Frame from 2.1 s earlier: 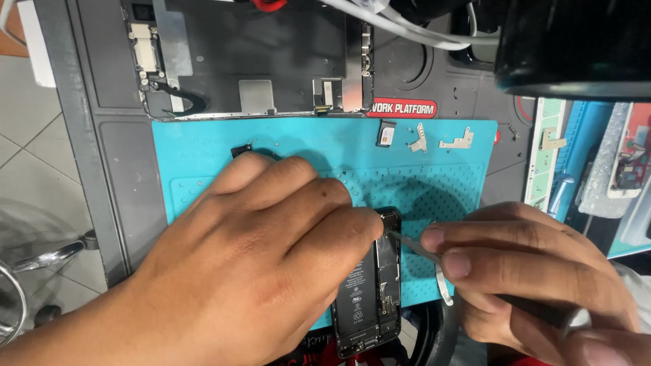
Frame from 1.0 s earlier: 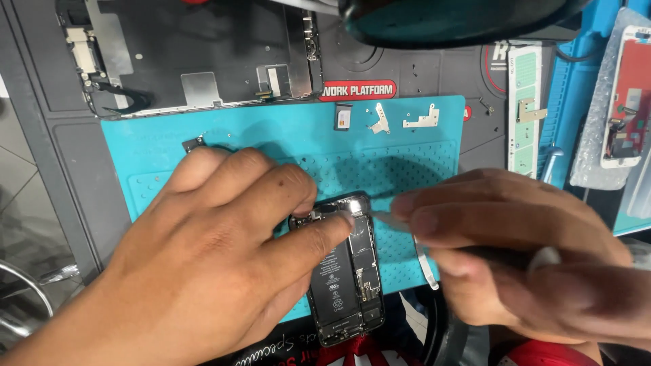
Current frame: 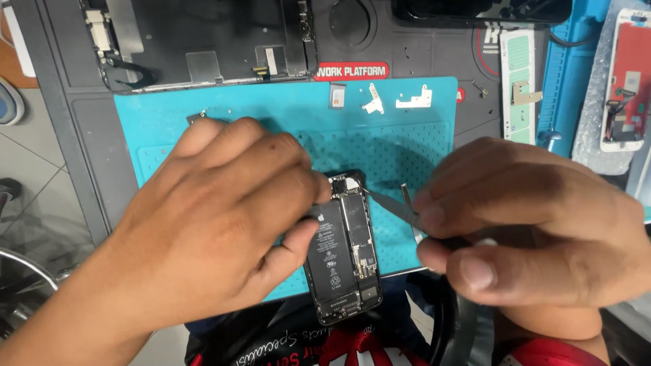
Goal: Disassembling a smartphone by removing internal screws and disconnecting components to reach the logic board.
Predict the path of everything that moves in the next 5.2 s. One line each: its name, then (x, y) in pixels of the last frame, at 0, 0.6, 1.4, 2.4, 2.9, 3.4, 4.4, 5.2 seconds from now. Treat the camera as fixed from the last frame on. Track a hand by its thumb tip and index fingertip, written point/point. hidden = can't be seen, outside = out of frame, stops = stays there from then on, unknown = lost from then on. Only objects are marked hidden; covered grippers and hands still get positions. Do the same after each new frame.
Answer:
left hand: (314, 220)/(309, 200) (258, 192)/(264, 150) (56, 120)/(122, 94) unknown
right hand: (438, 270)/(458, 268) (443, 263)/(466, 219) (441, 259)/(467, 218) (429, 263)/(457, 240) (428, 255)/(462, 235) (434, 249)/(457, 228) (469, 228)/(476, 215) (456, 242)/(479, 223)

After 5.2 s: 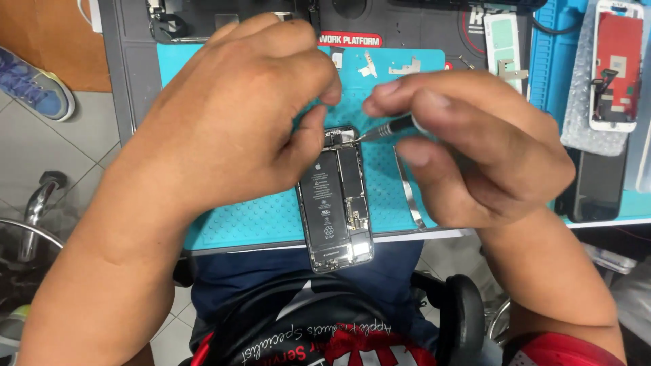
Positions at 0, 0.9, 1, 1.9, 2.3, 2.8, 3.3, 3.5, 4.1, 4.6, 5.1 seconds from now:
black and silver precision screwdriver: (393, 127) (404, 125) (402, 137) (399, 142) (403, 132) (402, 120) (407, 113) (414, 113) (394, 113) (410, 104) (429, 97)
left hand: (312, 117)/(324, 103) (325, 121)/(299, 138) (325, 120)/(304, 139) (322, 120)/(318, 134) (327, 126)/(309, 138) (288, 67)/(284, 60) (283, 68)/(284, 63) (286, 70)/(287, 65) (287, 73)/(285, 62) (321, 153)/(298, 146) (336, 151)/(292, 163)
right hand: (416, 142)/(424, 102) (427, 129)/(450, 100) (394, 173)/(438, 136) (381, 183)/(427, 142) (407, 137)/(446, 130) (386, 173)/(445, 114) (423, 123)/(461, 95) (438, 120)/(484, 85) (405, 129)/(455, 98) (431, 108)/(493, 89) (448, 101)/(514, 71)

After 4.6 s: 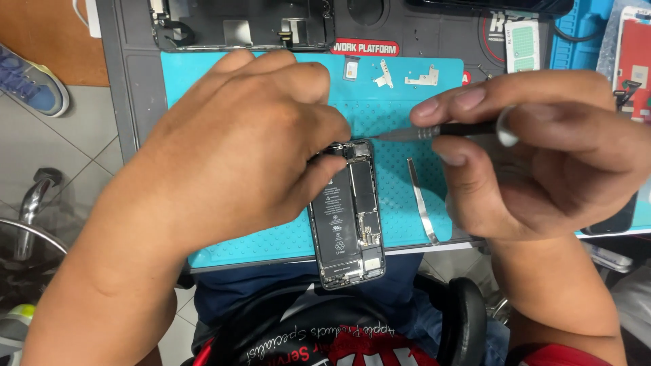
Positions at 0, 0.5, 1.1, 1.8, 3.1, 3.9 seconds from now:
black and silver precision screwdriver: (439, 131) (462, 124) (452, 134) (455, 143) (464, 134) (448, 113)
left hand: (334, 169)/(311, 162) (349, 167)/(305, 180) (351, 162)/(312, 175) (352, 164)/(348, 162) (365, 152)/(331, 175) (342, 147)/(326, 171)
right hand: (460, 134)/(539, 125) (478, 126)/(563, 106) (447, 144)/(507, 122) (435, 145)/(489, 108) (451, 118)/(449, 128) (450, 91)/(447, 104)

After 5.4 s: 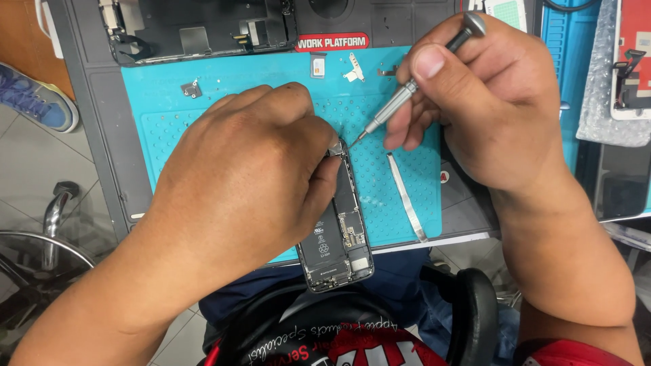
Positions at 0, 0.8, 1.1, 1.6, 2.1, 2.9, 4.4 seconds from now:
black and silver precision screwdriver: (413, 86) (510, 147) (584, 147) (566, 140) stops
flat metal pry tool: (405, 197) (405, 197) (405, 197) (405, 197) (431, 189) (441, 212) (368, 196)
left hand: (329, 156)/(292, 174) (332, 153)/(302, 172) (330, 143)/(323, 134) (315, 116)/(326, 87) (301, 112)/(312, 91) (300, 114)/(312, 98) (297, 109)/(287, 108)
right hand: (415, 52)/(406, 81) (509, 158)/(527, 163) (576, 169)/(584, 174) (421, 274)/(450, 229) (460, 227)/(447, 198) (458, 232)/(459, 213) (367, 180)/(360, 180)

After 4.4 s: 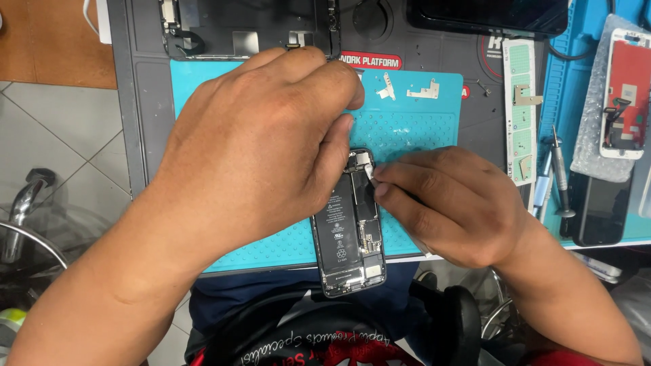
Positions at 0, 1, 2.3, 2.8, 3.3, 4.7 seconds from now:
left hand: (337, 121)/(329, 119) (354, 176)/(325, 168) (354, 166)/(339, 167) (355, 165)/(341, 167) (340, 181)/(341, 162) (337, 174)/(343, 163)

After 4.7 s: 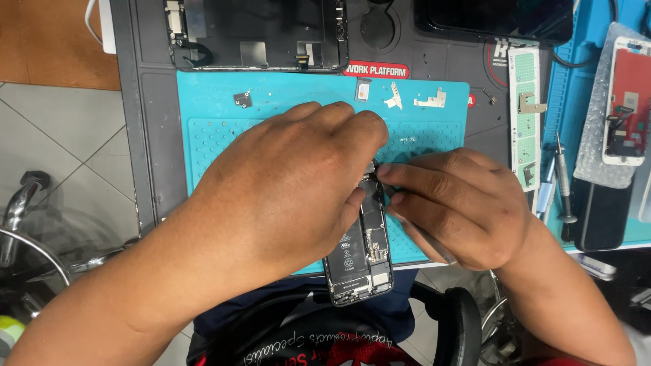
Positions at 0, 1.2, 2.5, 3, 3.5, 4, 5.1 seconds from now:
flat metal pry tool: (412, 224) (470, 227) stops
blue precision screwdriver: (546, 193) (546, 193) (598, 217) (599, 211) (356, 143) (412, 108) (404, 141)
left hand: (345, 182)/(352, 172) (362, 163)/(380, 125) (354, 169)/(384, 125) (377, 180)/(396, 154) (422, 203)/(419, 157) (359, 96)/(311, 12) (310, 49)/(258, 19)
right hand: (392, 206)/(399, 203) (551, 253)/(555, 241) outside/(625, 284) outside (435, 164)/(439, 129) (402, 158)/(542, 29) (387, 173)/(450, 120)

